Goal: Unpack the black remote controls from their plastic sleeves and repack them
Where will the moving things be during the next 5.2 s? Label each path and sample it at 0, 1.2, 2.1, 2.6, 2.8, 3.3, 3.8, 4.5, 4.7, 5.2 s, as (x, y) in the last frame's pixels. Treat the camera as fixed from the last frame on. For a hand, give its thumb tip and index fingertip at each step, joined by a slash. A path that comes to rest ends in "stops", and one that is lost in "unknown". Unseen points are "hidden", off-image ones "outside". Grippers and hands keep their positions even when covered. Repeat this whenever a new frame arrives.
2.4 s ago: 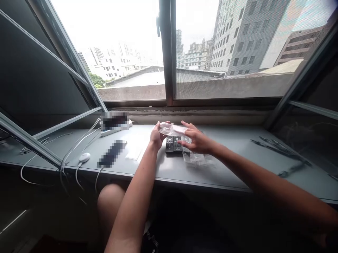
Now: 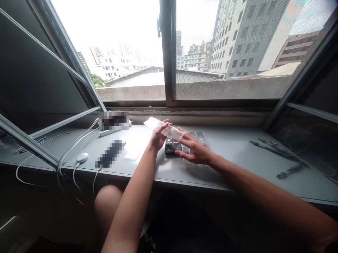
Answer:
black remote control: (177, 146) (176, 142) (185, 126) (189, 129) (188, 130) (186, 133) (189, 132) (186, 137) (187, 130) (191, 131)
left hand: (168, 124)/(168, 120) (158, 122)/(157, 120) stops
right hand: (177, 153)/(170, 138) (176, 152)/(171, 145) (189, 129)/(190, 127) (190, 132)/(188, 129) (189, 132)/(186, 130) (188, 131)/(187, 131) (190, 129)/(186, 130) (184, 137)/(184, 133) (186, 132)/(185, 133) (193, 127)/(186, 128)

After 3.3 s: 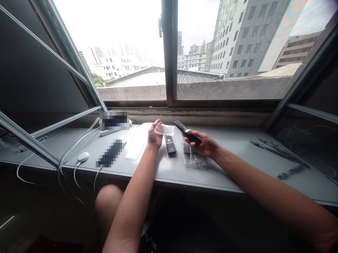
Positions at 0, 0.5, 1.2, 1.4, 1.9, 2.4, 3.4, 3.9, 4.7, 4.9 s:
black remote control: (187, 133) (190, 132) (188, 137) (188, 130) (192, 131) (190, 130) (184, 141) (181, 130) (178, 134) (179, 133)
left hand: (158, 122)/(158, 120) (158, 122)/(158, 120) (157, 122)/(158, 120) (157, 122)/(157, 120) (157, 122)/(158, 120) (157, 122)/(158, 120) (157, 121)/(158, 121) (154, 122)/(153, 122) (171, 125)/(170, 122) (175, 127)/(174, 124)
right hand: (189, 131)/(188, 131) (191, 129)/(187, 130) (185, 137)/(185, 133) (187, 132)/(186, 133) (194, 127)/(187, 128) (193, 129)/(189, 130) (182, 143)/(181, 135) (185, 133)/(184, 127) (183, 137)/(183, 134) (183, 135)/(183, 132)

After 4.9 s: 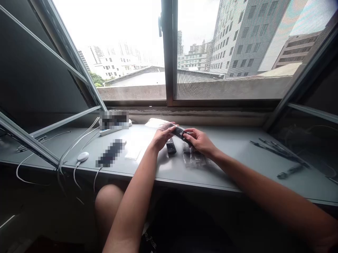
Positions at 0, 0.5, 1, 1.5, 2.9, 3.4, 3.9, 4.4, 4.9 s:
black remote control: (178, 133) (175, 130) (175, 130) (173, 127) (175, 127) (174, 126) (181, 132) (174, 135) (174, 134)
clear plastic sleeve: (161, 125) (163, 122) (164, 119) (164, 120) (171, 122) (171, 122) (181, 130) (174, 134) (174, 134)
left hand: (175, 127)/(174, 124) (172, 125)/(170, 122) (175, 127)/(174, 124) (171, 122)/(174, 123) (181, 134)/(183, 130) (179, 132)/(177, 128) (177, 128)/(182, 131) (174, 126)/(166, 120) (175, 127)/(162, 118)
right hand: (183, 135)/(183, 132) (182, 138)/(184, 133) (181, 139)/(182, 126) (182, 135)/(181, 128) (183, 135)/(180, 126) (180, 138)/(176, 128) (181, 137)/(176, 135) (180, 146)/(176, 148) (180, 145)/(171, 141)

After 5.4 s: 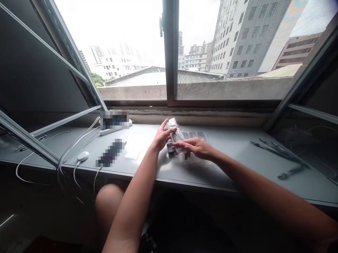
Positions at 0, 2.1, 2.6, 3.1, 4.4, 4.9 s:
black remote control: (176, 134) (178, 145) stops
clear plastic sleeve: (176, 134) (180, 151) stops
clear plastic sleeve: (136, 144) (136, 144) (136, 144) (136, 144) (170, 119) (169, 125)
right hand: (180, 145)/(172, 147) (200, 116)/(195, 123) (201, 116)/(196, 121) (200, 115)/(195, 119) (182, 131)/(183, 129) (184, 135)/(185, 129)

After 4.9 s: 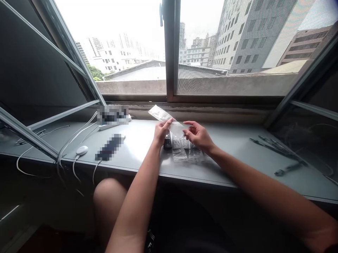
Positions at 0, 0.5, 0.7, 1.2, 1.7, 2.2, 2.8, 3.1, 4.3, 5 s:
black remote control: (167, 141) (167, 141) (167, 141) (167, 141) (167, 141) (167, 141) (167, 141) (167, 141) (168, 144) (178, 126)
clear plastic sleeve: (167, 119) (171, 124) (172, 125) (173, 126) (173, 126) (164, 127) (165, 125) (160, 123) stops
left hand: (174, 119)/(175, 121) (172, 118)/(171, 124) (172, 119)/(171, 124) (176, 121)/(173, 125) (163, 117)/(169, 120) (149, 120)/(157, 117) (165, 117)/(166, 118) (151, 118)/(152, 119) (148, 119)/(150, 121) (147, 119)/(150, 119)
right hand: (182, 130)/(183, 124) (182, 134)/(178, 130) (181, 136)/(176, 129) (179, 137)/(176, 130) (177, 142)/(172, 133) (176, 143)/(170, 138) (175, 147)/(170, 133) (173, 145)/(169, 140) (171, 152)/(165, 148) (181, 133)/(183, 126)

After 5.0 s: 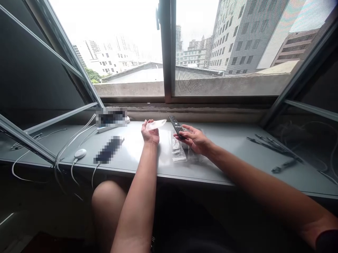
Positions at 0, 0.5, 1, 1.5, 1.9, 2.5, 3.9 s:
black remote control: (177, 127) (181, 130) (181, 128) (182, 126) (181, 129) (183, 140) (185, 125)
right hand: (179, 133)/(182, 127) (182, 132)/(176, 131) (183, 128)/(180, 129) (185, 126)/(181, 127) (179, 133)/(179, 129) (177, 140)/(177, 134) (182, 129)/(177, 127)

